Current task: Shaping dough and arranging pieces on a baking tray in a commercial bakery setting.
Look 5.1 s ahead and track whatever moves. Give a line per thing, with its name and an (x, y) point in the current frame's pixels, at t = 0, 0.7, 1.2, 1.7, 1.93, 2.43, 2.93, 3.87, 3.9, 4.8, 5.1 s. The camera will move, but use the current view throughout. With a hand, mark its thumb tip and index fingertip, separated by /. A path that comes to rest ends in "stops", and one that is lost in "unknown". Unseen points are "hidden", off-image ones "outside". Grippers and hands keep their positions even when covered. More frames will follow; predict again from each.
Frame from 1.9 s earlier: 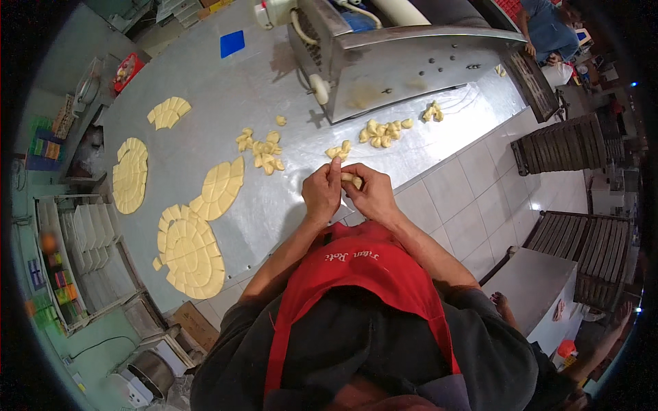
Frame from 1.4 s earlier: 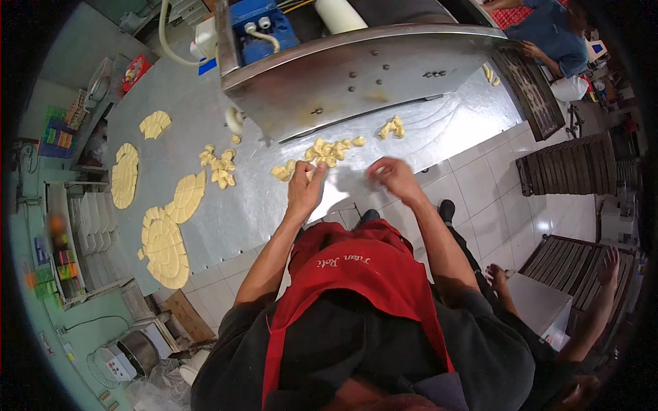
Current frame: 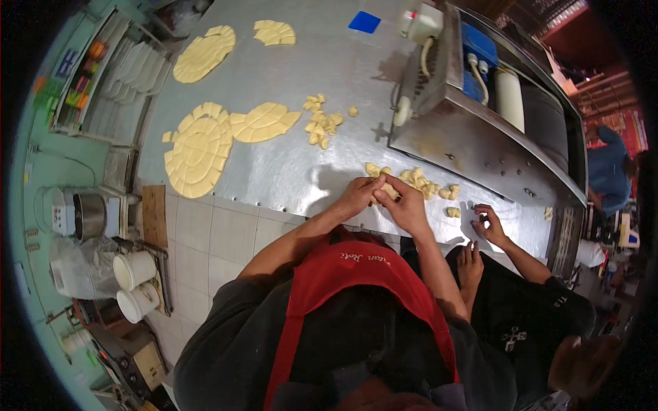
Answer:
left hand: (380, 178)/(381, 191) (245, 121)/(239, 108) (241, 115)/(238, 106) (269, 126)/(269, 136) (242, 131)/(237, 123) (260, 160)/(255, 159) (242, 213)/(254, 216) (259, 137)/(251, 131) (257, 138)/(250, 132) (255, 125)/(255, 135) (259, 118)/(255, 114)
right hand: (383, 188)/(386, 178) (356, 176)/(355, 167) (304, 150)/(306, 133) (278, 145)/(278, 147) (281, 183)/(278, 183) (272, 172)/(268, 164) (255, 216)/(250, 209) (289, 176)/(284, 153) (286, 173)/(284, 152) (252, 149)/(252, 151) (270, 130)/(267, 126)

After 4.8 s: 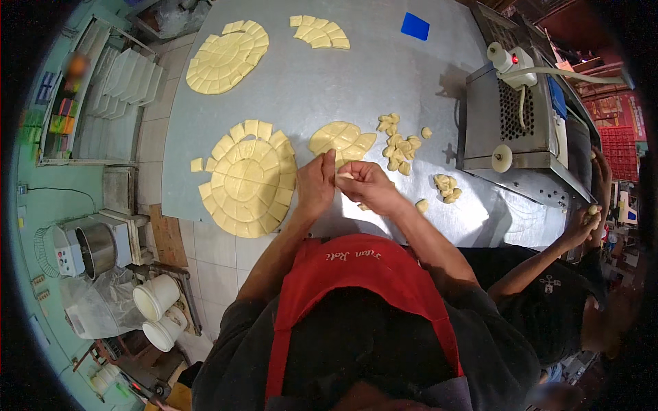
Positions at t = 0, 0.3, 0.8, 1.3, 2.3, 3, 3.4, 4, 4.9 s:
cut dough piece: hidden hidden hidden hidden (328, 131) (328, 131) (328, 131) (301, 137) hidden
left hand: (328, 153)/(326, 163) (317, 139)/(311, 133) (254, 132)/(251, 132) (332, 157)/(335, 155) (344, 152)/(325, 142) (321, 162)/(319, 159) (329, 142)/(323, 149) (295, 136)/(294, 129) (364, 180)/(352, 172)
right hand: (341, 187)/(338, 188) (347, 159)/(340, 153) (326, 149)/(321, 133) (339, 159)/(347, 142) (386, 206)/(386, 193) (325, 177)/(328, 161) (351, 187)/(346, 189) (350, 138)/(347, 127) (357, 212)/(354, 203)

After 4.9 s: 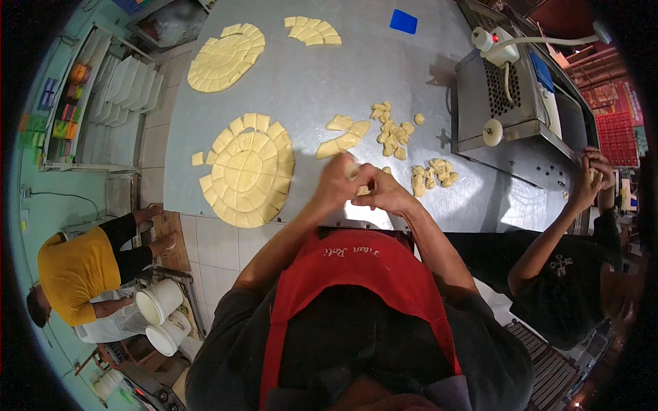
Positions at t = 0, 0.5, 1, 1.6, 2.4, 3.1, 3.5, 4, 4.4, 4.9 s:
cut dough piece: (339, 123) (342, 126) (349, 175) hidden hidden hidden hidden hidden hidden hidden
cut dough piece: (329, 149) (329, 149) (329, 149) (318, 174) (383, 186) hidden hidden hidden hidden hidden
cut dough piece: (347, 140) (347, 140) (347, 140) (343, 148) (347, 143) (330, 168) (362, 182) hidden hidden hidden
diamond-shaped dough piece: (360, 128) (360, 128) (360, 128) (360, 128) (360, 128) (360, 128) (360, 128) (375, 156) (360, 164) hidden
left hand: (361, 165)/(349, 158) (352, 129)/(346, 121) (343, 152)/(340, 156) (327, 180)/(323, 178) (383, 170)/(375, 154) (327, 164)/(324, 163) (356, 150)/(354, 157) (376, 159)/(372, 156) (353, 146)/(352, 161) (385, 185)/(381, 171)
right hand: (354, 197)/(351, 189) (389, 168)/(396, 145) (358, 168)/(352, 169) (349, 159)/(343, 141) (372, 198)/(371, 190) (337, 177)/(332, 153) (372, 183)/(364, 184) (371, 170)/(377, 151) (356, 165)/(356, 160) (376, 192)/(373, 180)

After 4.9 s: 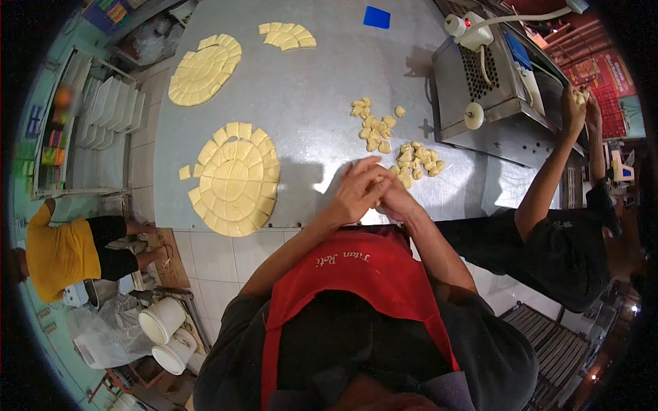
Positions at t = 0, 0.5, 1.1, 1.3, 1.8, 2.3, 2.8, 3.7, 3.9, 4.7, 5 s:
dark baking tray: hidden hidden hidden hidden hidden (571, 185) (571, 185) (559, 166) stops
bunch of dough rolls: hidden hidden hidden hidden hidden hidden (563, 161) (541, 137) (549, 146) (544, 197) (545, 204)
left hand: (371, 180)/(366, 166) (360, 169)/(368, 154) (334, 279)/(337, 264) (338, 303)/(339, 285) (384, 316)/(396, 308) (474, 293)/(475, 286) (515, 266)/(512, 259) (533, 134)/(530, 126) (543, 146)/(542, 138) (551, 200)/(548, 192) (534, 149)/(533, 139)
right hand: (363, 187)/(359, 176) (410, 191)/(414, 179) (383, 267)/(388, 253) (392, 310)/(400, 299) (407, 346)/(412, 340) (466, 330)/(467, 328) (523, 283)/(522, 279) (568, 209)/(573, 206) (573, 198)/(580, 193) (548, 151)/(549, 147) (552, 182)/(553, 170)

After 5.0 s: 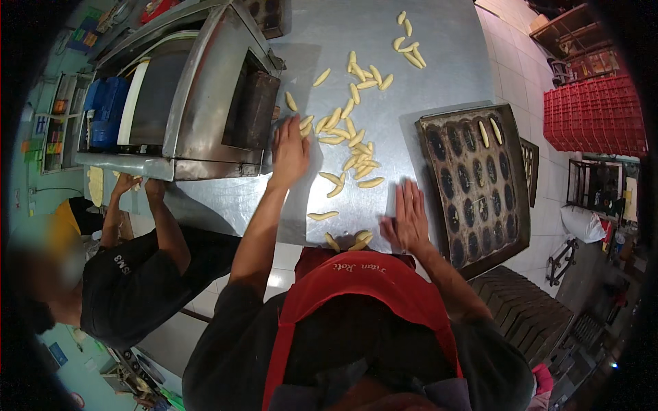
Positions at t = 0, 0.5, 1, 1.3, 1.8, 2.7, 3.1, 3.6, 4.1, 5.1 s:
tapered dough roll: (389, 156) (397, 191) (442, 146) (443, 144) (443, 144) (443, 144) hidden hidden hidden hidden
pair of dough rolls: (305, 125) (313, 134) (299, 154) (304, 152) (300, 152) (300, 152) (300, 152) hidden hidden hidden
tapered dough roll: (332, 241) (332, 241) (332, 241) (332, 241) (335, 226) (319, 293) (282, 312) (220, 298) hidden hidden
left hand: (309, 139)/(302, 122) (314, 137)/(310, 126) (301, 151)/(298, 146) (312, 168)/(309, 155) (333, 228)/(334, 221) (317, 291)/(319, 287) (284, 312)/(286, 307) (225, 298)/(225, 296) (210, 309)/(209, 305) (187, 315)/(187, 312)
right hand: (389, 206)/(399, 182) (398, 197)/(406, 179) (442, 171)/(446, 161) (371, 239)/(381, 222) (367, 244)/(379, 240) (315, 301)/(327, 293) (290, 325)/(300, 319) (240, 346)/(249, 341) (271, 396)/(280, 399) (258, 400)/(267, 409)

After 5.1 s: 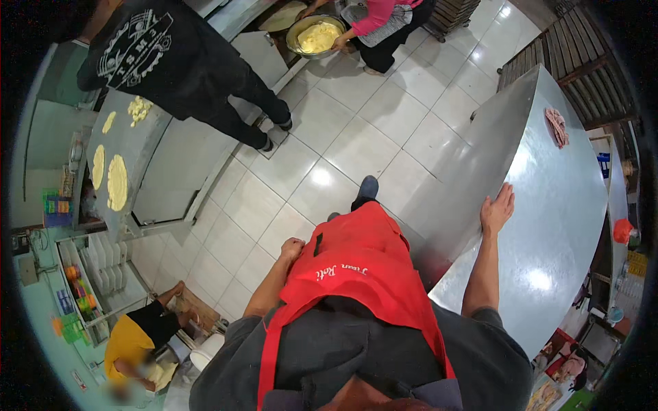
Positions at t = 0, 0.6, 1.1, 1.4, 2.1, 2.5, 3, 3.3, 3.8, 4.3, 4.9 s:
left hand: (305, 239)/(303, 241) (305, 242)/(302, 243) (304, 241)/(300, 241) (302, 243)/(298, 243) (294, 263)/(291, 261) (279, 285)/(276, 284) (286, 271)/(283, 269) (295, 263)/(292, 262) (287, 274)/(283, 272) stops
right hand: (489, 201)/(507, 186) (491, 195)/(508, 179) (492, 195)/(508, 180) (488, 192)/(507, 179) (455, 264)/(472, 252) (449, 274)/(465, 264) stops

